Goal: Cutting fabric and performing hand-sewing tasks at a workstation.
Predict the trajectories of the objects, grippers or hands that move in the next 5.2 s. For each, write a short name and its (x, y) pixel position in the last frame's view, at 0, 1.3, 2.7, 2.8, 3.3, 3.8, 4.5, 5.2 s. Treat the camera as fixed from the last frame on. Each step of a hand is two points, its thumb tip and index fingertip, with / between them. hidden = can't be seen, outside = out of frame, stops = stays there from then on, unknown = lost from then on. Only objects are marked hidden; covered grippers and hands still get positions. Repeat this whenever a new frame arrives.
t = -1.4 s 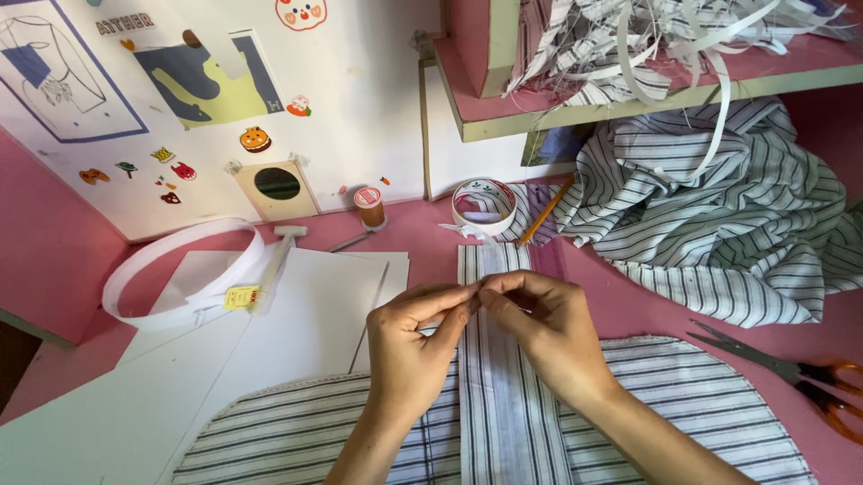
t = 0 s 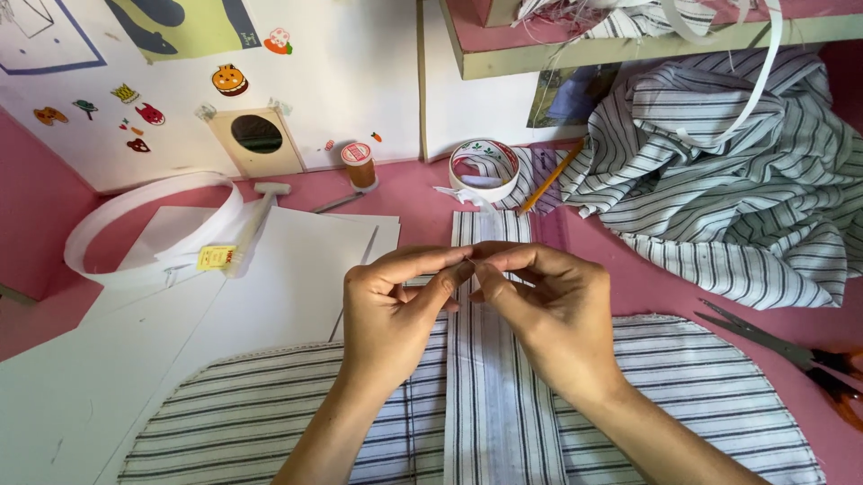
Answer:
sewing needle: (472, 264) (475, 274) (468, 262) (471, 263) (527, 248) hidden hidden hidden
white sewing thread: (469, 260) (472, 267) (465, 254) (467, 255) (490, 259) (430, 241) (352, 174) (300, 183)
left hand: (456, 268)/(467, 250) (463, 275)/(471, 255) (446, 270)/(463, 249) (449, 272)/(463, 252) (464, 300)/(469, 264) (391, 239)/(401, 231) (243, 189)/(250, 178) (97, 201)/(110, 187)
right hand: (479, 273)/(476, 268) (479, 280)/(477, 273) (471, 268)/(461, 257) (475, 268)/(462, 260) (548, 211)/(545, 211) (465, 263)/(472, 206) (442, 165)/(452, 170) (471, 164)/(469, 167)

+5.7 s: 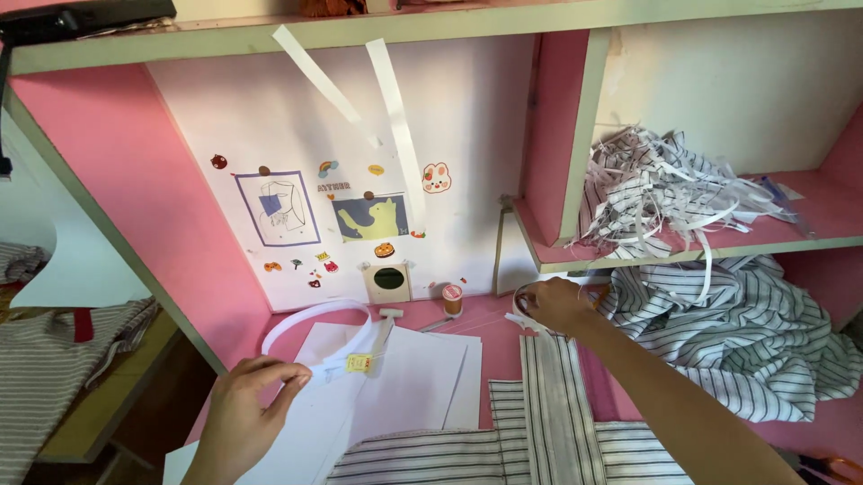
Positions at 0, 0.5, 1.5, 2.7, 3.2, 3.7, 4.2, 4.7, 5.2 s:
orange-handled scissors: (806, 466) (806, 466) (806, 466) (583, 341) (588, 327) (646, 375) (675, 397) stops
sewing needle: hidden hidden hidden hidden hidden hidden hidden (533, 364) (532, 383)
white sewing thread: (418, 338) (397, 356) hidden (506, 334) (498, 331) (490, 336) (514, 374) (531, 358) (532, 380)
left hand: (305, 377)/(307, 377) (233, 417)/(238, 412) (509, 343)/(484, 301) (477, 340)/(477, 342) (463, 336)/(466, 334) (467, 334)/(469, 337) (515, 415)/(514, 420) (494, 349)/(496, 331) (533, 378)/(539, 388)
right hand: (532, 302)/(535, 305) (537, 303)/(540, 302) (802, 458)/(775, 422) (592, 334)/(596, 340) (600, 325)/(587, 332) (651, 386)/(639, 401) (536, 336)/(525, 335) (533, 379)/(524, 385) (537, 386)/(520, 405)

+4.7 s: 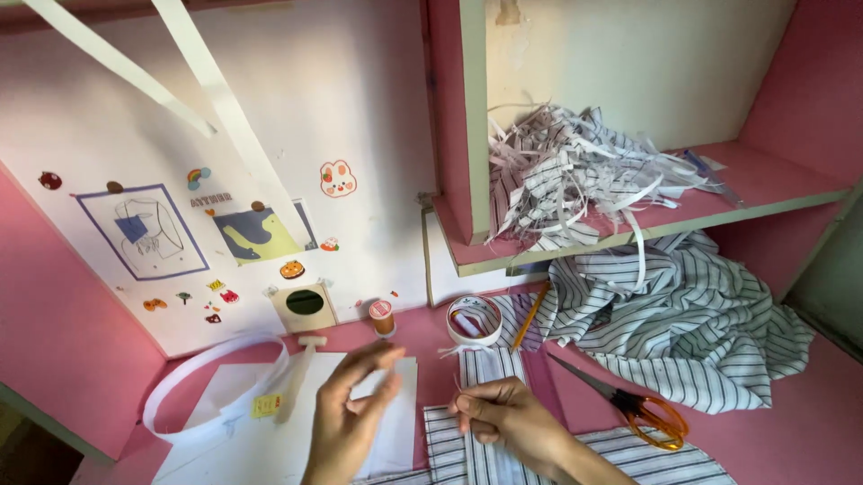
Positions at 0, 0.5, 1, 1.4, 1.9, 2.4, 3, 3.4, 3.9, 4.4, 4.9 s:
sewing needle: (457, 384) (451, 411) (465, 406) (477, 403) (494, 400) (495, 444) (503, 432) (509, 429) (506, 433) (505, 426) (505, 419)
white sewing thread: (454, 377) (448, 408) (464, 403) (475, 401) (491, 402) (491, 442) (501, 430) (504, 434) (502, 436) (501, 429) (501, 422)
left hand: (395, 376)/(401, 353) (446, 406)/(456, 417) (460, 406)/(468, 405) (466, 403)/(474, 407) (479, 408)/(488, 406) (491, 424)/(506, 401) (496, 423)/(506, 421) (495, 425)/(508, 420) (494, 426)/(501, 425) stops
right hand: (458, 403)/(448, 411) (455, 414)/(437, 441) (464, 411)/(455, 446) (479, 398)/(496, 440) (497, 407)/(524, 434) (507, 447)/(547, 454) (515, 435)/(552, 445) (519, 427)/(553, 442) (512, 430)/(549, 441) (515, 424)/(549, 439) (511, 411)/(548, 431)

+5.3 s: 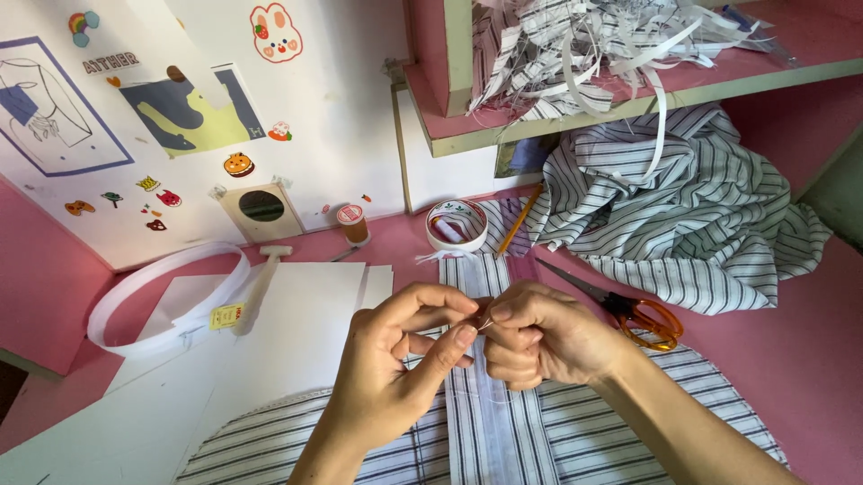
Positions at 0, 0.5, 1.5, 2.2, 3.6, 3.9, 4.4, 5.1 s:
left hand: (474, 332)/(473, 314) (466, 334)/(473, 325) (473, 340)/(473, 323) (466, 333)/(469, 327) (464, 336)/(474, 325) (459, 331)/(466, 327) (457, 332)/(464, 329) (471, 338)/(461, 313)
right hand: (496, 317)/(540, 337) (494, 323)/(538, 348) (489, 324)/(529, 352) (486, 324)/(528, 348) (487, 327)/(532, 348) (485, 325)/(530, 347) (486, 316)/(527, 341) (486, 316)/(523, 341)

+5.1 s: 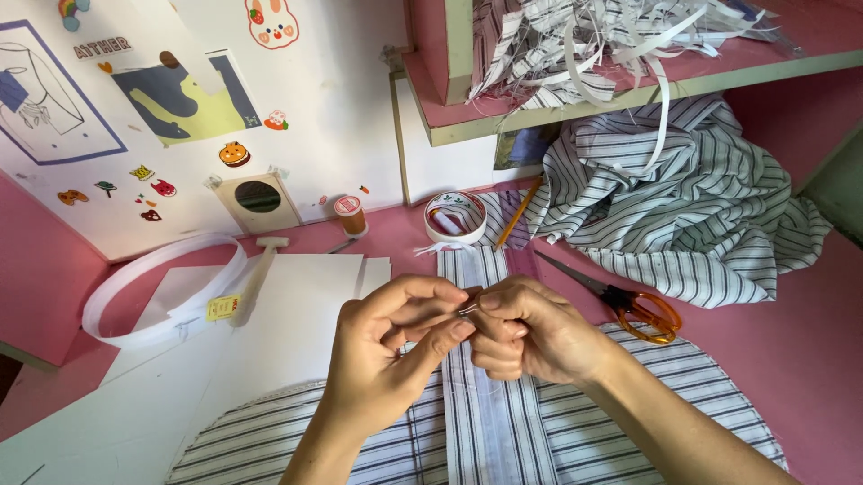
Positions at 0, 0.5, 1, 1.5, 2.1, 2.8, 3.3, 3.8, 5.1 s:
sewing needle: (469, 309) (455, 294) hidden hidden (829, 365) stops
white sewing thread: (464, 311) (428, 285) (464, 280) (545, 307) (448, 307) (451, 315) (459, 318) (459, 313) (461, 319)
left hand: (471, 328)/(461, 303) (407, 281)/(415, 277) (246, 270)/(210, 262) (273, 249)/(279, 250) (430, 305)/(434, 303) (434, 306)/(443, 309) (445, 312)/(448, 311) (456, 319)/(457, 310) (446, 326)/(446, 337)
right hand: (486, 307)/(523, 332) (469, 295)/(477, 336) (655, 273)/(665, 318) (780, 327)/(769, 342) (456, 316)/(443, 321) (470, 321)/(451, 331) (449, 341)/(437, 328) (463, 325)/(453, 315) (475, 325)/(467, 322)

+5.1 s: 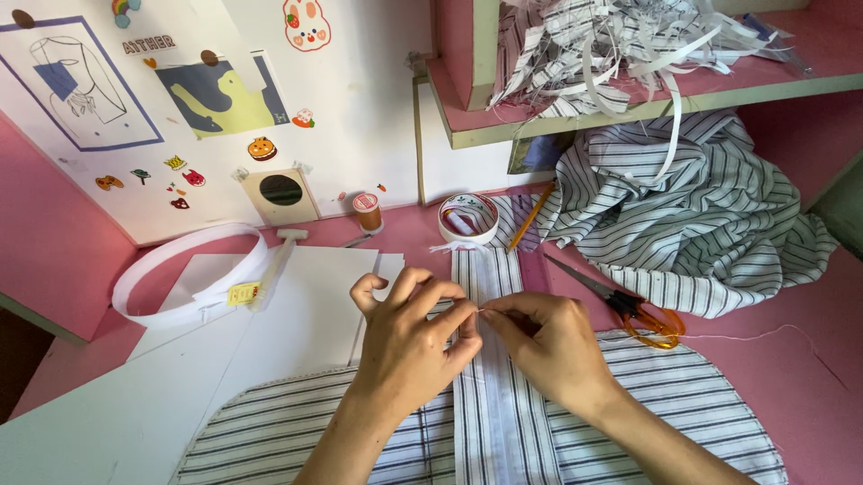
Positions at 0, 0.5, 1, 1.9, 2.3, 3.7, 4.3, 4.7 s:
left hand: (466, 315)/(466, 325) (474, 319)/(469, 318) (472, 321)/(482, 301) (464, 319)/(473, 311) (463, 309)/(472, 289) (465, 317)/(473, 270) (507, 335)/(506, 280) (501, 323)/(503, 326)
right hand: (492, 317)/(484, 314) (484, 319)/(477, 313) (494, 311)/(481, 307) (481, 318)/(464, 312) (495, 316)/(473, 306) (489, 315)/(472, 308) (490, 314)/(474, 299) (495, 312)/(482, 299)

